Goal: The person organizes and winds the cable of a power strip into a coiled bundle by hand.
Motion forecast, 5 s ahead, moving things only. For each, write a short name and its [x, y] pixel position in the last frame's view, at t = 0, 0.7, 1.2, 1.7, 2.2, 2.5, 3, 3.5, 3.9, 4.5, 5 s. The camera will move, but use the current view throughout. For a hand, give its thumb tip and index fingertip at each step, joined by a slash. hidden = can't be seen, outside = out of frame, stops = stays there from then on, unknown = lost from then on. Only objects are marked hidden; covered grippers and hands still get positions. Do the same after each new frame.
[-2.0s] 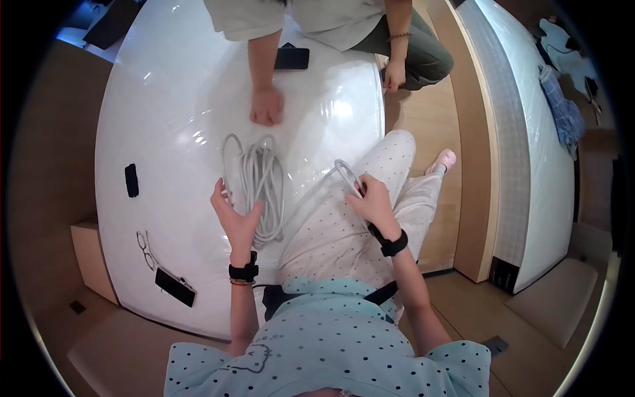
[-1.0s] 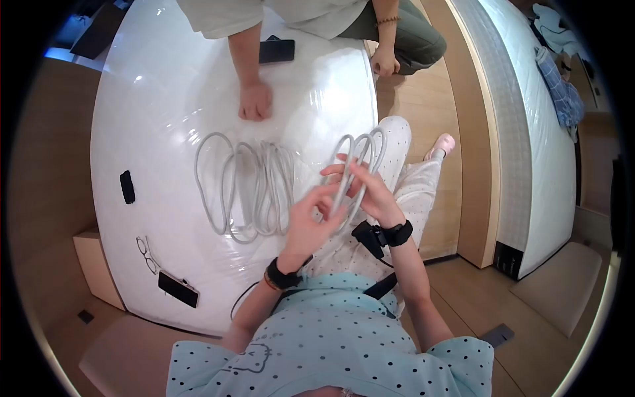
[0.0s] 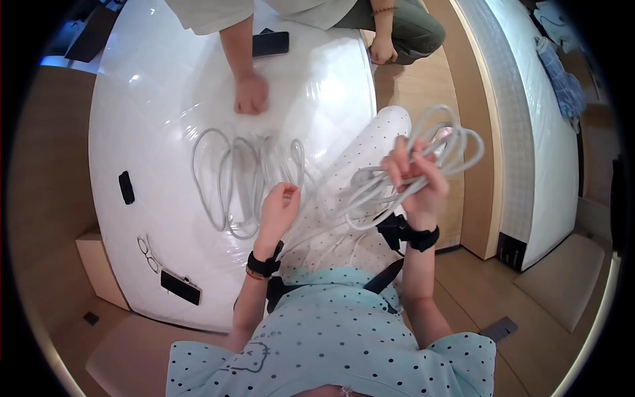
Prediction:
white power strip with long grey cable: [301, 184] [345, 182] [348, 182] [373, 184] [357, 182] [368, 187] [364, 188] [368, 171] [346, 176] [383, 176] [418, 199]
left hand: [297, 189]/[297, 188] [347, 200]/[352, 180] [331, 190]/[327, 178] [314, 188]/[306, 178] [332, 193]/[328, 191] [330, 188]/[319, 169] [327, 169]/[328, 163] [324, 178]/[324, 164] [330, 184]/[334, 167] [255, 170]/[259, 172] [236, 160]/[243, 163]
right hand: [421, 156]/[413, 150] [355, 177]/[355, 159] [372, 170]/[368, 160] [413, 174]/[420, 162] [382, 166]/[375, 148] [404, 169]/[397, 145] [398, 170]/[396, 155] [376, 154]/[381, 145] [347, 165]/[355, 153] [404, 158]/[402, 143] [484, 181]/[471, 156]

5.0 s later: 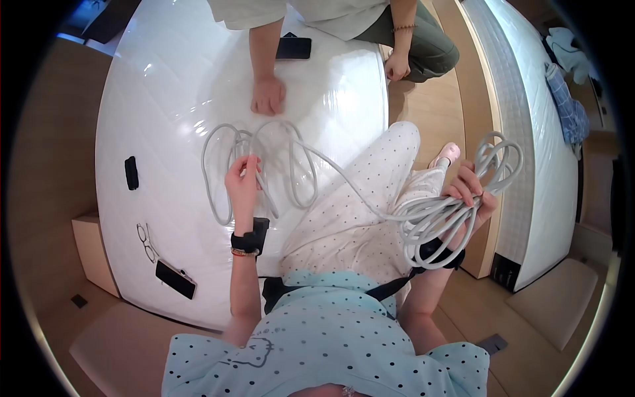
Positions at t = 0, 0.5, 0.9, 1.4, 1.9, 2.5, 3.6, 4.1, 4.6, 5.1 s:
white power strip with long grey cable: [427, 208] [448, 207] [403, 207] [362, 189] [361, 187] [353, 184] [291, 179] [282, 169] [290, 172] [300, 176]
left hand: [253, 156]/[259, 160] [252, 159]/[247, 155] [320, 180]/[315, 174] [331, 183]/[330, 167] [333, 179]/[328, 161] [334, 173]/[334, 171] [281, 204]/[232, 183] [254, 203]/[222, 176] [252, 203]/[219, 177] [251, 197]/[221, 180]
right hand: [488, 196]/[477, 173] [505, 203]/[496, 181] [441, 183]/[429, 169] [374, 172]/[359, 161] [366, 174]/[363, 162] [368, 177]/[352, 158] [292, 164]/[290, 162] [278, 164]/[281, 165] [292, 166]/[288, 168] [302, 168]/[294, 170]

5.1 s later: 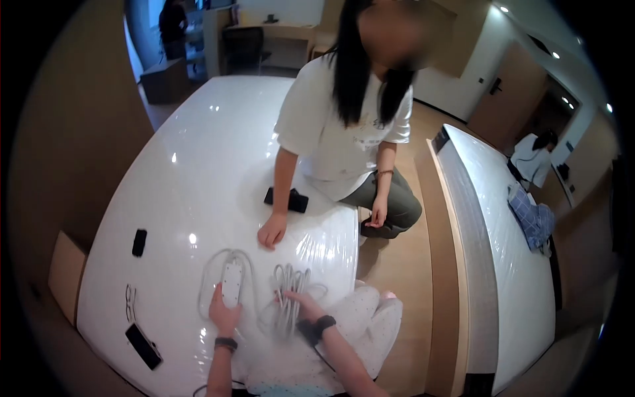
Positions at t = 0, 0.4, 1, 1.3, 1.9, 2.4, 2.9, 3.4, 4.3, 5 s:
white power strip with long grey cable: [283, 300] [282, 301] [294, 300] [297, 307] [299, 305] [300, 300] [306, 295] [306, 297] [304, 304] [302, 305]
left hand: [240, 306]/[221, 284] [236, 303]/[218, 283] [219, 294]/[202, 276] [264, 287]/[259, 275] [241, 271]/[243, 262] [311, 288]/[299, 276] [316, 319]/[295, 281] [315, 314]/[302, 290] [215, 278]/[213, 281] [216, 299]/[212, 298]
right hand: [286, 292]/[280, 294] [285, 291]/[280, 292] [308, 290]/[298, 281] [311, 314]/[289, 300] [310, 288]/[302, 284] [306, 294]/[303, 285] [308, 294]/[301, 280] [305, 291]/[302, 286] [311, 287]/[308, 287] [313, 285]/[311, 286]

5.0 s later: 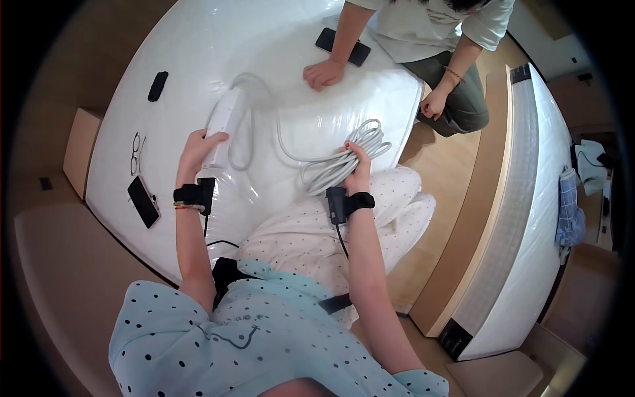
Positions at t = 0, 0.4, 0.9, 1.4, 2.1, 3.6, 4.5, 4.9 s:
white power strip with long grey cable: [332, 164] [330, 164] [328, 162] [333, 162] [328, 163] [334, 163] [338, 158] [346, 151]
left hand: [227, 137]/[224, 137] [235, 131]/[226, 128] [245, 166]/[236, 170] [206, 145]/[197, 159] [214, 141]/[223, 160] [283, 141]/[271, 135] [299, 149]/[307, 126] [335, 163]/[332, 145]
right hand: [352, 143]/[350, 144] [352, 144]/[349, 144] [351, 144]/[349, 143] [353, 143]/[350, 144] [350, 144]/[347, 143] [352, 145]/[346, 138] [358, 146]/[350, 141] [359, 143]/[345, 130]

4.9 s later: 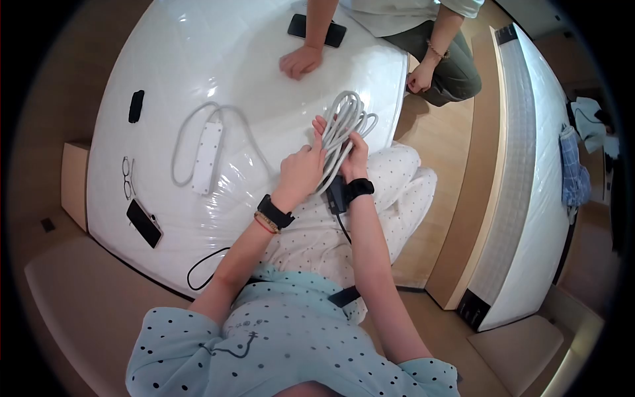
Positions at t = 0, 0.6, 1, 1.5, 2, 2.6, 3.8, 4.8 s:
white power strip with long grey cable: [335, 139] [325, 152] [323, 150] [321, 150] [327, 136] [325, 145] [323, 138] [314, 147]
left hand: [325, 154]/[320, 136] [269, 139]/[257, 136] [283, 136]/[277, 128] [267, 144]/[264, 136] [329, 152]/[311, 122] [314, 169]/[314, 140] [322, 159]/[313, 140] [291, 156]/[264, 136]
right hand: [348, 129]/[332, 117] [340, 129]/[335, 128] [336, 131]/[324, 124] [331, 133]/[326, 135] [343, 127]/[332, 121] [330, 134]/[327, 131] [331, 130]/[320, 127] [325, 134]/[321, 126]

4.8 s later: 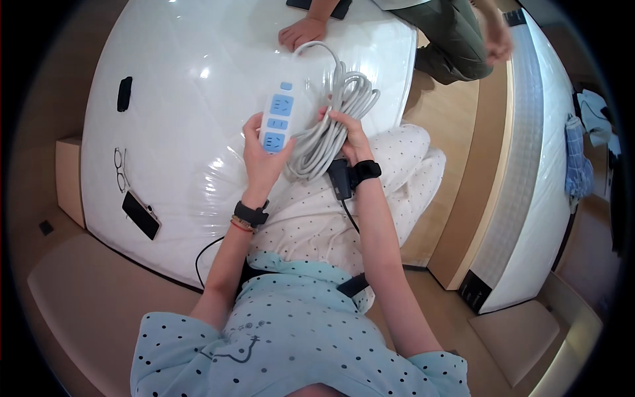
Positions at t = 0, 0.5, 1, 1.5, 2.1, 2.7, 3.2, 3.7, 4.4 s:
white power strip with long grey cable: [319, 127] [325, 119] [275, 130] [253, 125] [262, 124] [269, 122] [274, 127] [272, 115] [281, 122]
left hand: [294, 138]/[263, 117] [313, 150]/[291, 116] [261, 135]/[253, 120] [210, 123]/[186, 113] [345, 143]/[337, 124] [314, 133]/[309, 122] [316, 138]/[308, 135] [304, 131]/[296, 143] [295, 136]/[302, 140]
right hand: [331, 113]/[326, 103] [322, 113]/[323, 102] [284, 116]/[284, 110] [332, 121]/[327, 116] [360, 125]/[356, 114] [371, 116]/[356, 112] [378, 120]/[362, 118] [355, 122]/[346, 121] [361, 127]/[353, 124]

